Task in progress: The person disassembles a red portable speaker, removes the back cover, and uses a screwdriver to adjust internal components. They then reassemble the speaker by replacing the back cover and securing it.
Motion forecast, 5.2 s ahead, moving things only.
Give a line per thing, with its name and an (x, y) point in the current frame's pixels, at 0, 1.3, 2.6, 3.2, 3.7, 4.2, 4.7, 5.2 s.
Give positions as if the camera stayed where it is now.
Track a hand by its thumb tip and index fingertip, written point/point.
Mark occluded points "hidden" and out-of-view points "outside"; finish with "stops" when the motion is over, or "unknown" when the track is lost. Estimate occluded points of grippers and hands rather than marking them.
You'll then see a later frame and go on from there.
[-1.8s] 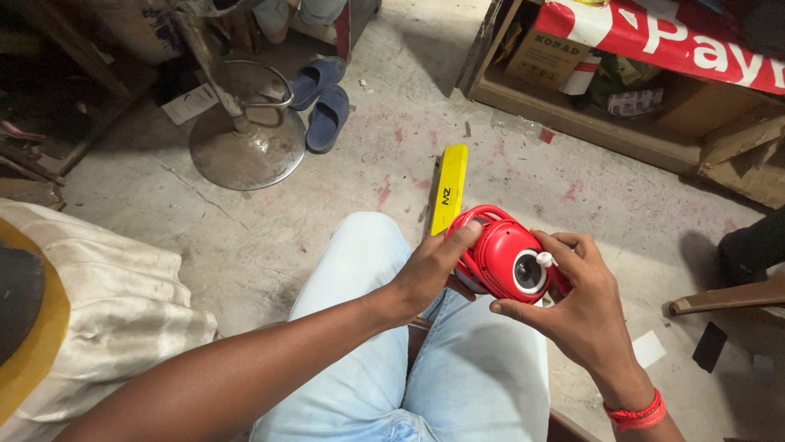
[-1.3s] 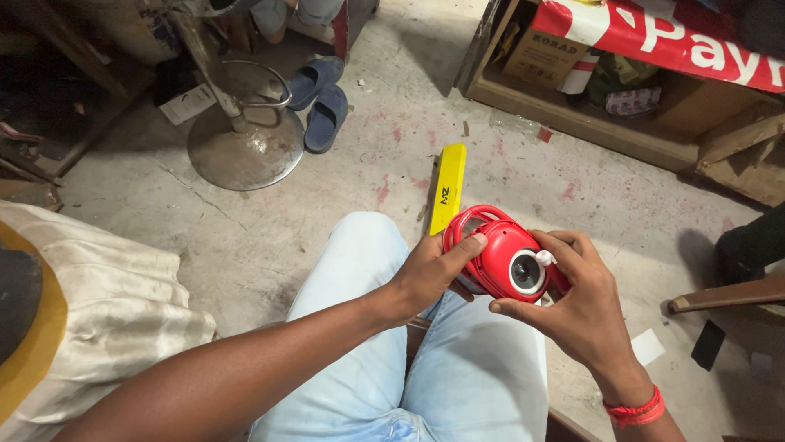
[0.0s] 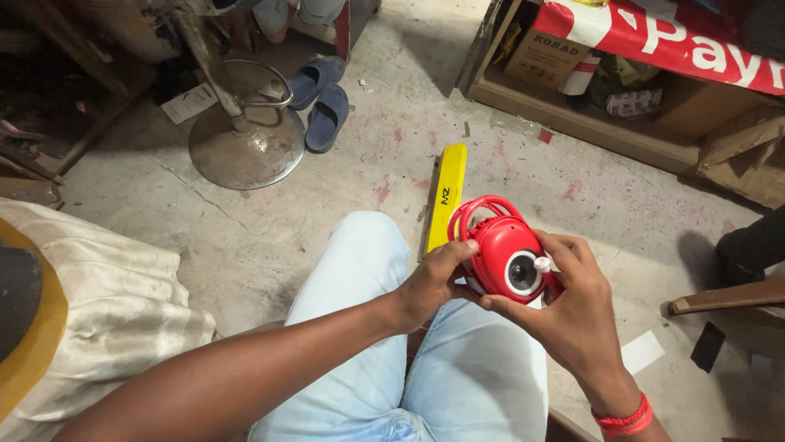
red speaker front half with driver: (507, 258) (486, 250) (472, 235) (496, 287) (487, 283) (476, 292) (497, 285) (496, 283)
red speaker back cover: (465, 252) (443, 235) (437, 224) hidden hidden (459, 273) (478, 290) (478, 289)
small red screwdriver: (549, 280) (584, 264) (508, 322) hidden hidden hidden hidden hidden
left hand: (467, 243)/(497, 254) (474, 229)/(485, 243) (473, 234)/(467, 221) (485, 261)/(504, 267) (481, 246)/(496, 253) (480, 260)/(486, 275) (478, 249)/(497, 286) (479, 257)/(480, 287)
right hand: (487, 302)/(528, 235) (565, 254)/(549, 245) (518, 275)/(487, 270) (522, 270)/(494, 267) (515, 264)/(492, 260) (487, 276)/(485, 233) (517, 253)/(495, 229) (493, 259)/(495, 226)

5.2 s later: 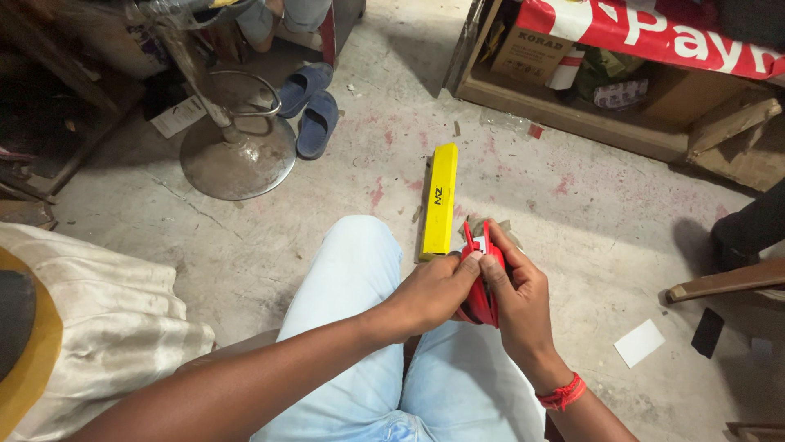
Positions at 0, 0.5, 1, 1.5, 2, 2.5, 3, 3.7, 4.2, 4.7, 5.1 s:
red speaker front half with driver: (491, 281) (522, 273) (517, 277) (507, 279) (503, 278) (503, 280) (504, 282) (497, 269) (499, 278) (501, 275) (497, 267)
red speaker back cover: (473, 287) (498, 271) (496, 284) (489, 295) (486, 293) (485, 296) (486, 297) (477, 278) (480, 287) (479, 288) (474, 277)
left hand: (473, 255)/(476, 286) (490, 269)/(473, 232) (502, 336)/(471, 240) (485, 357)/(482, 245) (476, 346)/(474, 249) (476, 355)/(478, 255) (471, 347)/(480, 252) (472, 331)/(470, 231) (459, 333)/(475, 239) (457, 329)/(478, 245) (460, 320)/(477, 230)
right hand: (487, 257)/(487, 224) (536, 242)/(500, 231) (518, 267)/(485, 248) (493, 276)/(470, 258) (490, 275)/(465, 265) (493, 280)/(470, 266) (494, 279)/(467, 264) (494, 269)/(463, 257) (476, 280)/(456, 271) (481, 273)/(456, 263) (483, 273)/(456, 261)

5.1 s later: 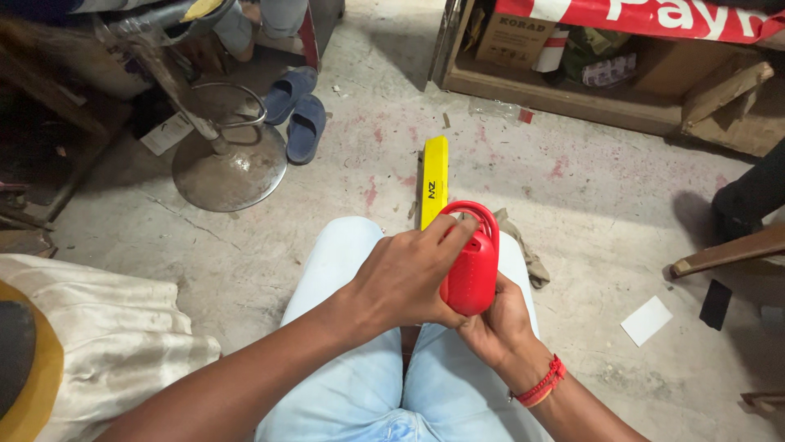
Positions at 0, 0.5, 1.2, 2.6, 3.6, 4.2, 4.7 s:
red speaker front half with driver: (493, 258) (491, 258) (503, 270) (447, 238) (428, 240) stops
red speaker back cover: (471, 270) (467, 269) (475, 281) (405, 238) (382, 240) stops
left hand: (459, 315)/(468, 223) (451, 310)/(469, 225) (450, 301)/(487, 242) (441, 306)/(428, 168) (397, 187)/(431, 185) stops
right hand: (481, 265)/(452, 255) (467, 277)/(443, 270) (479, 264)/(454, 259) (482, 249)/(468, 248) (477, 263)/(466, 269) stops

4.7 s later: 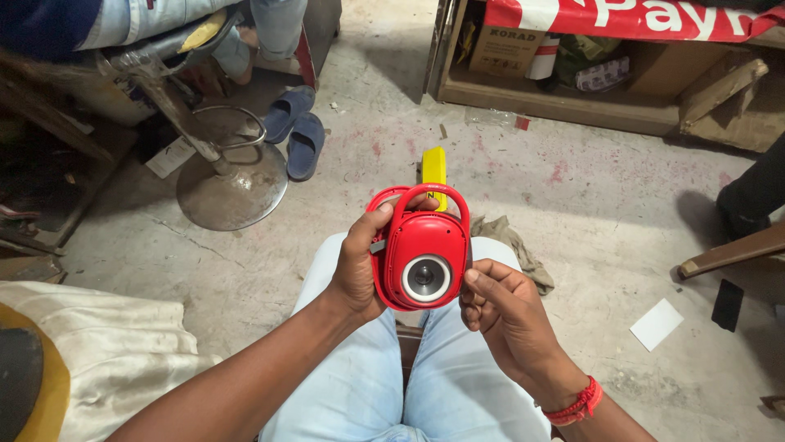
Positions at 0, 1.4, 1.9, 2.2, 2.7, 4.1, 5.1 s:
red speaker front half with driver: (427, 257) (432, 259) (445, 292) (449, 292) (474, 288) (584, 256) (455, 213)
red speaker back cover: (380, 259) (389, 263) (408, 293) (407, 293) (423, 290) (386, 215) (308, 181)
gray oval speaker grille: (470, 257) (469, 266) hidden hidden hidden (439, 205) (340, 197)
small red button strip: hidden hidden hidden hidden hidden (386, 170) (310, 169)
left hand: (385, 203)/(426, 202) (398, 200)/(426, 204) (432, 230)/(457, 242) (430, 234)/(459, 244) (429, 229)/(458, 235) (366, 159)/(392, 154) (298, 169)/(312, 170)
right hand: (475, 273)/(466, 282) (481, 273)/(470, 252) (456, 300)/(473, 262) (459, 293)/(473, 263) (484, 292)/(488, 245) (588, 244)/(570, 223) (462, 205)/(441, 197)

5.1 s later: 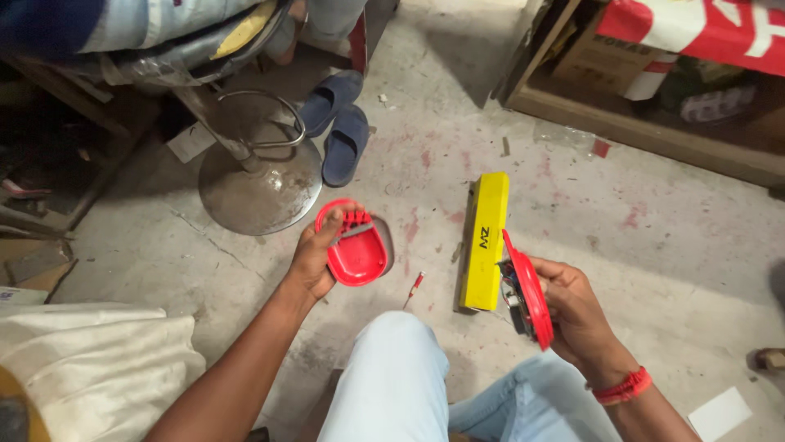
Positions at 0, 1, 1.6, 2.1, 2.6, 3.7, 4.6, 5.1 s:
red speaker front half with driver: (525, 295) (621, 307) (636, 315) (643, 312) (527, 304) (466, 340) (430, 301) (437, 295)
red speaker back cover: (355, 249) (368, 300) (377, 291) stops
small red button strip: (356, 219) (385, 295) stops
left hand: (339, 207)/(354, 203) (384, 290)/(376, 278) (394, 215)/(392, 204) (387, 214)/(388, 212) (482, 251)/(488, 254) (485, 314)/(487, 333) (440, 264)/(450, 291) (435, 252)/(457, 279)
right hand: (537, 289)/(508, 268) (564, 283)/(553, 268) (599, 299)/(592, 278) (606, 299)/(605, 272) (539, 302)/(541, 273) (486, 292)/(463, 286) (504, 335)/(496, 331) (505, 335)/(494, 325)

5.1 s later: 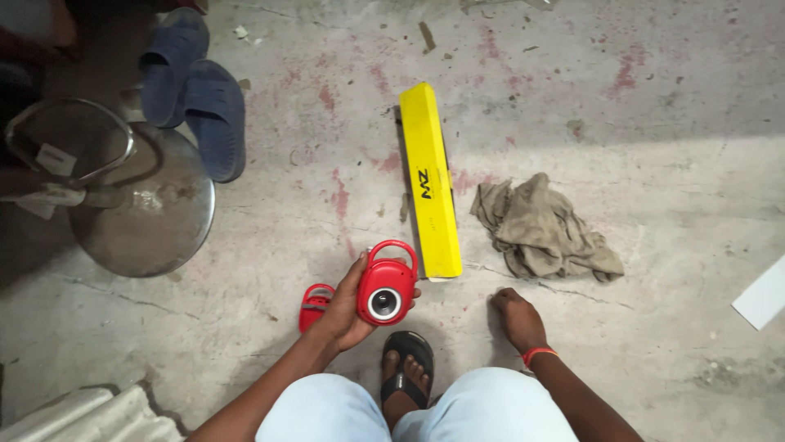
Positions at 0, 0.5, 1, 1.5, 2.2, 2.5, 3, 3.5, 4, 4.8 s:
red speaker front half with driver: (386, 291) (376, 283) (284, 331) (317, 341) (315, 313) (324, 270) outside outside outside outside
red speaker back cover: (315, 311) (315, 311) (315, 311) (324, 317) (335, 290) (352, 250) (527, 395) outside outside outside
small red screwdriver: (367, 267) (367, 267) (367, 267) (369, 278) (382, 243) (401, 208) (641, 266) (618, 439) (642, 438) outside
small red button strip: (339, 303) (339, 303) (339, 303) (341, 298) (360, 270) hidden hidden hidden hidden outside
left hand: (364, 242)/(410, 257) (342, 239)/(397, 243) (304, 307)/(308, 297) (339, 336)/(339, 309) (337, 314)/(338, 288) (348, 276)/(355, 247) outside/(442, 406) outside outside outside
right hand: (491, 294)/(477, 284) (488, 292)/(472, 267) (430, 306)/(434, 301) (378, 279)/(374, 273) (359, 254)/(361, 237) (351, 210)/(367, 210) (574, 269)/(603, 286) (568, 439)/(578, 441) (604, 441)/(604, 425) outside

